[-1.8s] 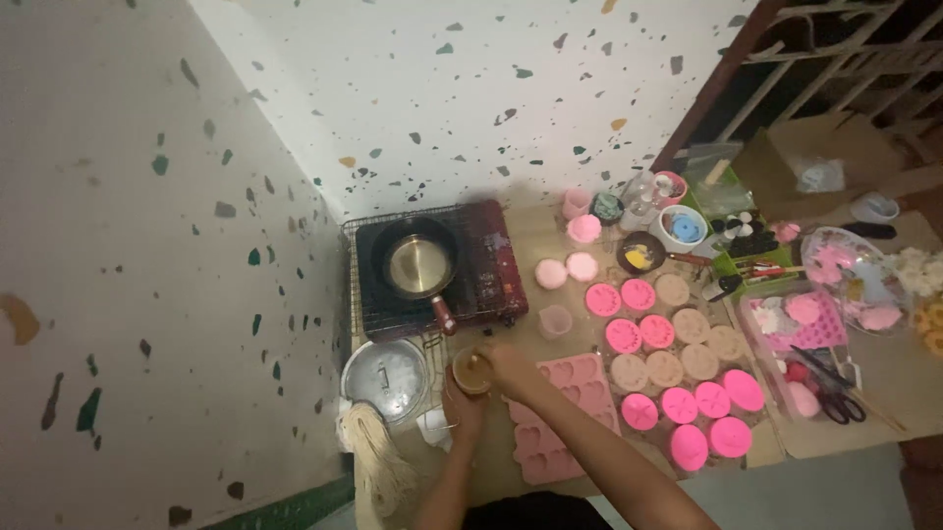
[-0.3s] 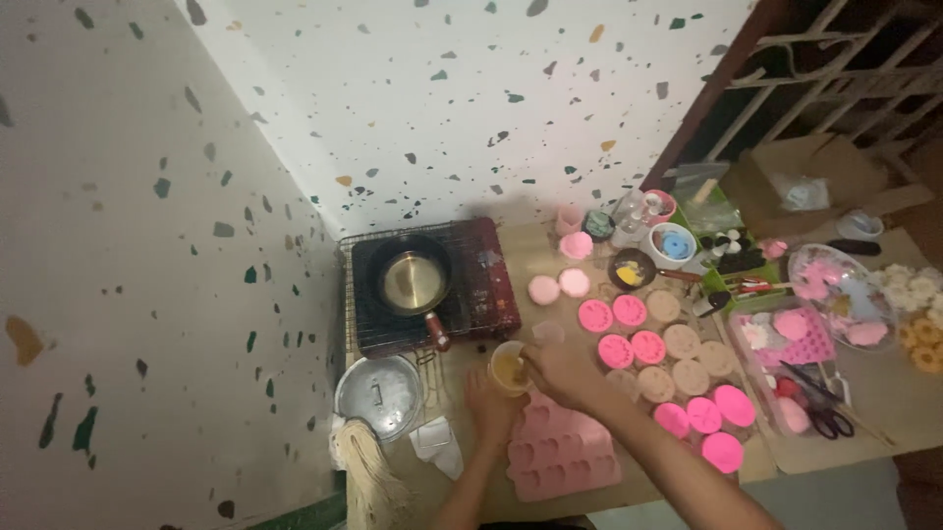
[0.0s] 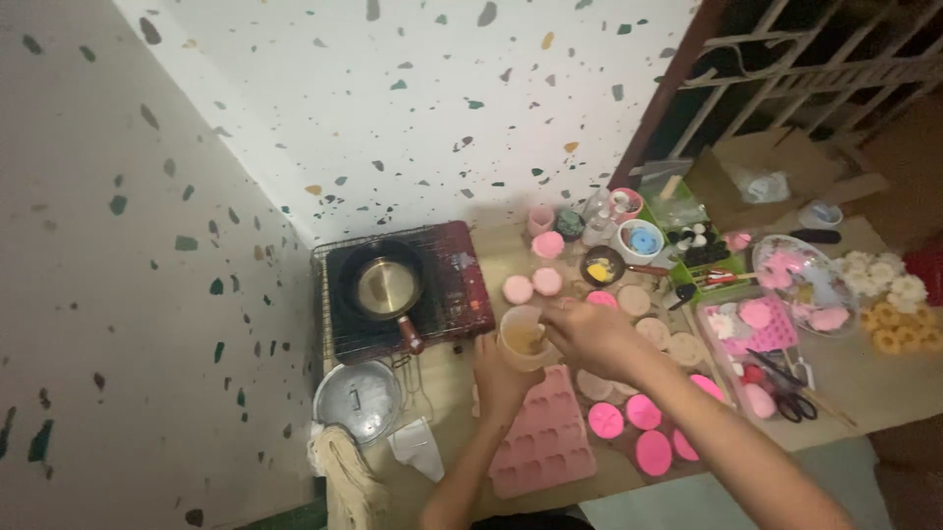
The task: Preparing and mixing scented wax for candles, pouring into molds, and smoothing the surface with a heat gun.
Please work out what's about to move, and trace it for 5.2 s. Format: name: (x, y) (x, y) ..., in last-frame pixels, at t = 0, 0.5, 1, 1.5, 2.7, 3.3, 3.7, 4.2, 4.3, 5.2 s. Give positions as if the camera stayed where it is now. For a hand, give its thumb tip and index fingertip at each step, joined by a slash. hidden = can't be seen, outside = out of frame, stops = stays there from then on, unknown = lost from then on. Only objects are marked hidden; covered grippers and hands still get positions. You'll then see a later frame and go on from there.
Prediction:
clear plastic cup of yellow wax: (525, 336) (582, 312) (584, 308) (567, 312) (541, 323) (530, 328) (510, 340) (498, 349) stops
metal spoon: (538, 334) (606, 303) (623, 305) (612, 316) (575, 322) (557, 331) (560, 314) (557, 337) (551, 332) (577, 310)
left hand: (540, 371)/(508, 341) (608, 338)/(561, 292) (608, 346)/(560, 309) (597, 345)/(542, 309) (568, 346)/(521, 322) (559, 345)/(512, 333) (535, 354)/(490, 346) (520, 360)/(478, 356) (518, 358)/(479, 355) (525, 353)/(480, 356)
right hand: (546, 335)/(541, 323) (618, 299)/(608, 289) (629, 294)/(619, 287) (619, 302)/(604, 292) (578, 318)/(570, 314) (569, 323)/(558, 317) (606, 318)/(587, 310) (620, 355)/(602, 348) (613, 339)/(600, 334) (629, 318)/(617, 319)

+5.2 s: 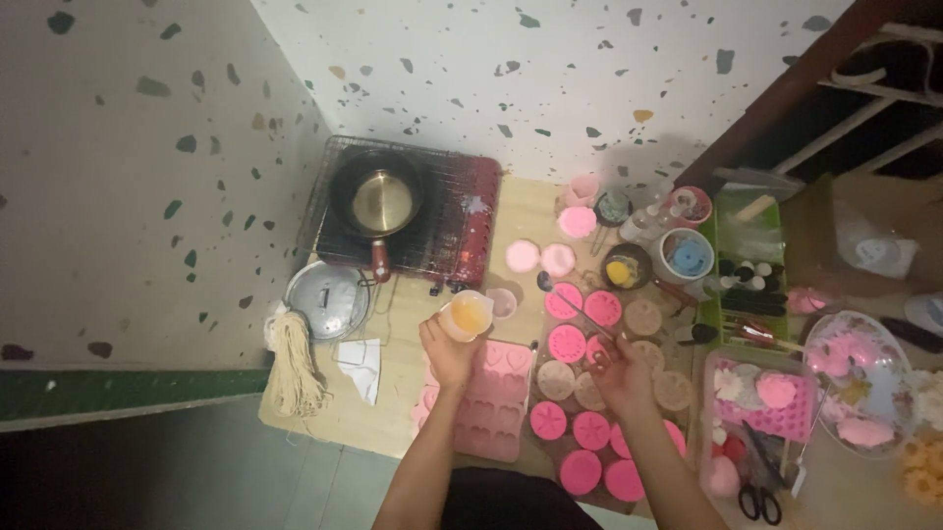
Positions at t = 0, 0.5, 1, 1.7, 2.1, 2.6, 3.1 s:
metal spoon: (572, 305) (568, 306) (568, 307) (566, 307) (565, 307) (568, 308) (503, 317)
right hand: (622, 337)/(610, 333) (620, 336)/(610, 334) (623, 337)/(611, 332) (623, 337)/(615, 338) (623, 337)/(611, 335) (621, 338)/(610, 335) (563, 330)/(554, 322)

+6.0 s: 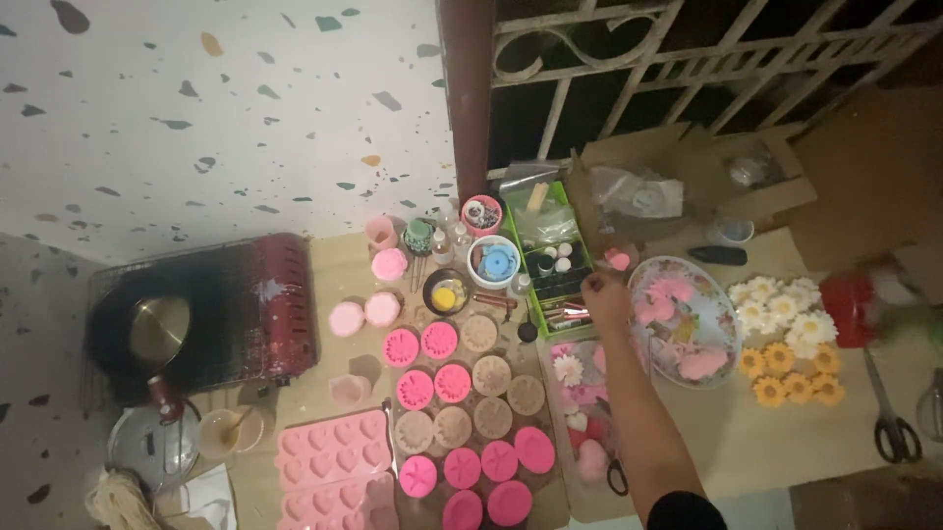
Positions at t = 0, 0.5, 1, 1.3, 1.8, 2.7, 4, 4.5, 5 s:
small orange dye bottle: hidden hidden (564, 309) (488, 331) (365, 365) (354, 375) (274, 459) (239, 462) (258, 459)
black bottle cap: hidden hidden hidden (502, 320) (382, 353) (367, 366) (299, 456) (241, 477) (265, 452)
white paper tissue: (211, 498) (211, 498) (211, 498) (211, 498) (211, 498) (263, 528) (245, 499) (246, 487) (248, 483)
right hand: (587, 280)/(591, 275) (564, 291)/(578, 284) (572, 299)/(574, 295) (517, 313)/(518, 320) (385, 354)/(394, 355) (366, 366)/(379, 365) (298, 444)/(317, 466) (243, 487)/(254, 451) (260, 460)/(258, 442)

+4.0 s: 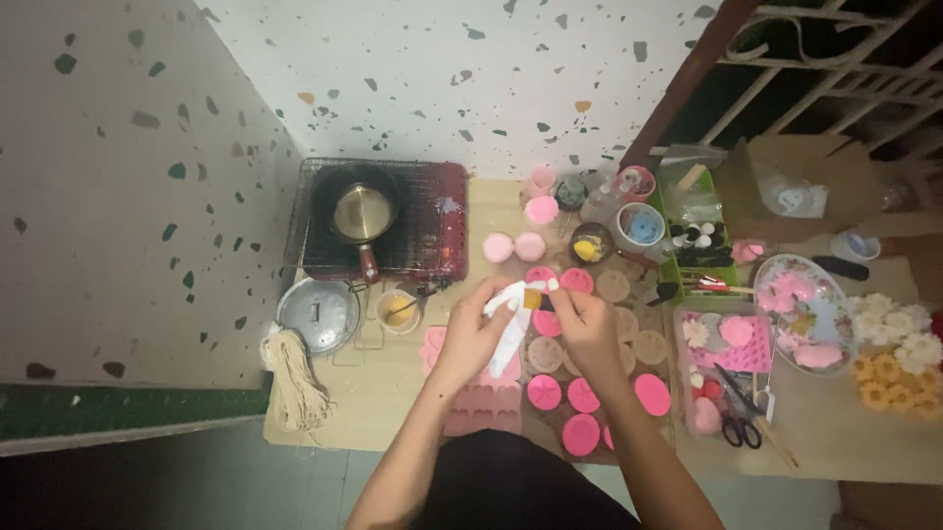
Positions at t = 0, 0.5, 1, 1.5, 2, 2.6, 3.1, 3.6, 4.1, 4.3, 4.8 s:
small orange dye bottle: (530, 299) (525, 284) (530, 290) (522, 282) (515, 279) (486, 301) hidden hidden hidden hidden hidden
black bottle cap: (548, 302) (549, 285) (549, 281) (540, 275) (562, 278) (613, 361) (632, 376) stops
white paper tissue: (508, 321) (510, 312) (513, 309) (506, 301) (492, 306) (481, 299) hidden hidden hidden hidden hidden
left hand: (511, 305)/(508, 289) (509, 287)/(512, 277) (509, 296)/(517, 278) (509, 292)/(510, 281) (498, 286)/(502, 280) (480, 300)/(480, 297) (494, 301)/(490, 291) stops
right hand: (555, 290)/(557, 316) (548, 294)/(568, 266) (547, 284)/(540, 274) (543, 288)/(537, 279) (565, 285)/(560, 271) (617, 365)/(613, 356) (637, 383)/(631, 372) stops

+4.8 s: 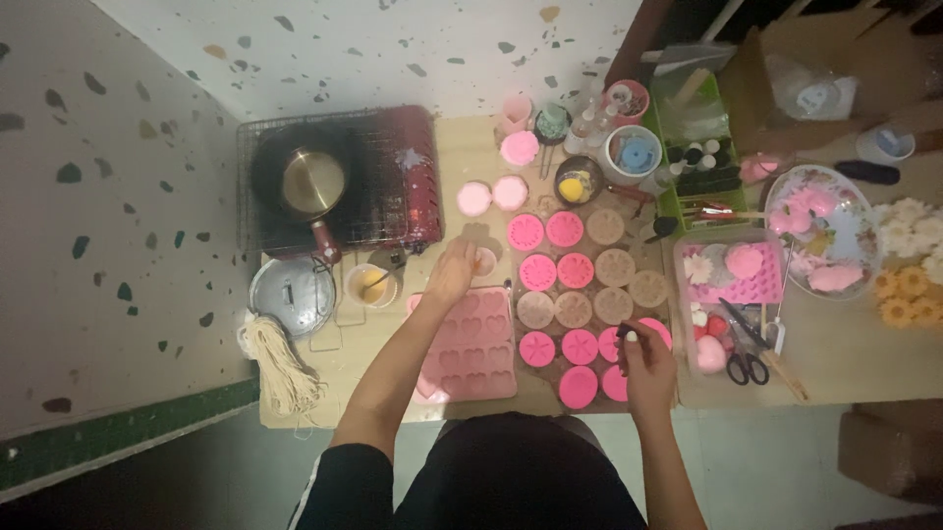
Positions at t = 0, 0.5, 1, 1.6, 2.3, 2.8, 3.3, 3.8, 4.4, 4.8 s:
small translucent pink measuring cup: (482, 261) (482, 261) (482, 261) (482, 261) (482, 261) (482, 261) (482, 261) (482, 261) (465, 287) (452, 304)
small orange dye bottle: hidden hidden (472, 259) (482, 268) (578, 259) (665, 225) hidden hidden hidden hidden
black bottle cap: (625, 331) (627, 332) (596, 316) (497, 266) (596, 258) (670, 218) hidden hidden hidden hidden
white paper tissue: hidden hidden (466, 256) (468, 294) (564, 279) (672, 217) (545, 309) (362, 353) stops
left hand: (473, 261)/(472, 252) (475, 261)/(473, 253) (467, 268)/(464, 246) (472, 278)/(477, 266) (566, 261)/(570, 250) (645, 242)/(661, 212) (535, 299)/(549, 293) (330, 370)/(331, 363) (441, 305)/(456, 299) (441, 283)/(464, 296)
right hand: (630, 338)/(624, 325) (633, 339)/(629, 326) (600, 321)/(594, 309) (507, 276)/(498, 258) (609, 265)/(610, 257) (680, 235)/(667, 243) (720, 180)/(728, 170) (527, 263)/(528, 234) (466, 307)/(467, 267) (519, 326)/(522, 319)

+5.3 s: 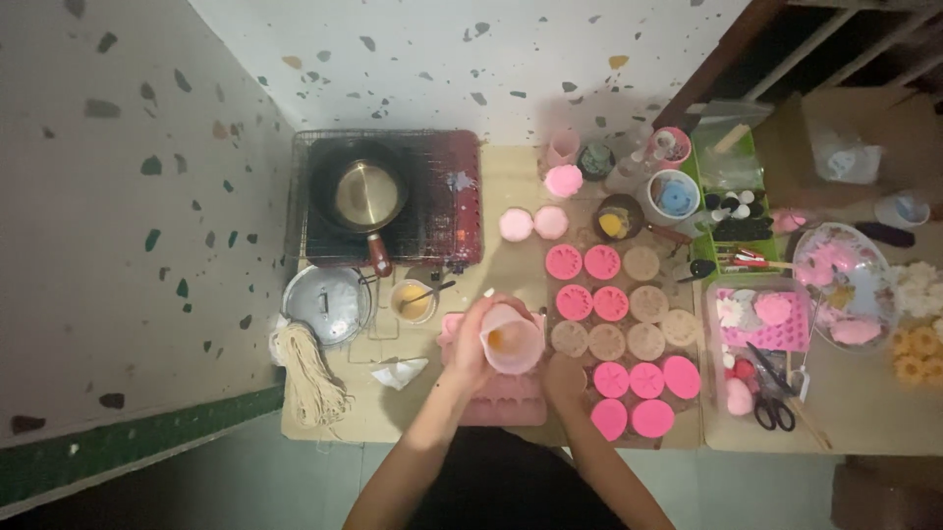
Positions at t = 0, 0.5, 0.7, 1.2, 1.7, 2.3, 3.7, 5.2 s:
small translucent pink measuring cup: (510, 340) (499, 335) (495, 344) (513, 339) (586, 359) (601, 365) (599, 367) (600, 352)
thin metal stirring rod: (545, 336) (546, 334) (545, 336) (602, 317) (617, 377) (629, 397) (647, 381) (648, 365)
left hand: (490, 294)/(521, 313) (480, 301)/(509, 308) (478, 309)/(508, 317) (492, 308)/(523, 316) (561, 319)/(601, 335) (572, 324)/(608, 333) (572, 321)/(613, 338) (577, 308)/(609, 316)
right hand: (544, 361)/(554, 361) (540, 359)/(546, 360) (539, 357)/(546, 361) (600, 330)/(610, 327) (641, 412)/(637, 387) (654, 438)/(650, 414) (658, 427)/(651, 398) (662, 405)/(654, 374)

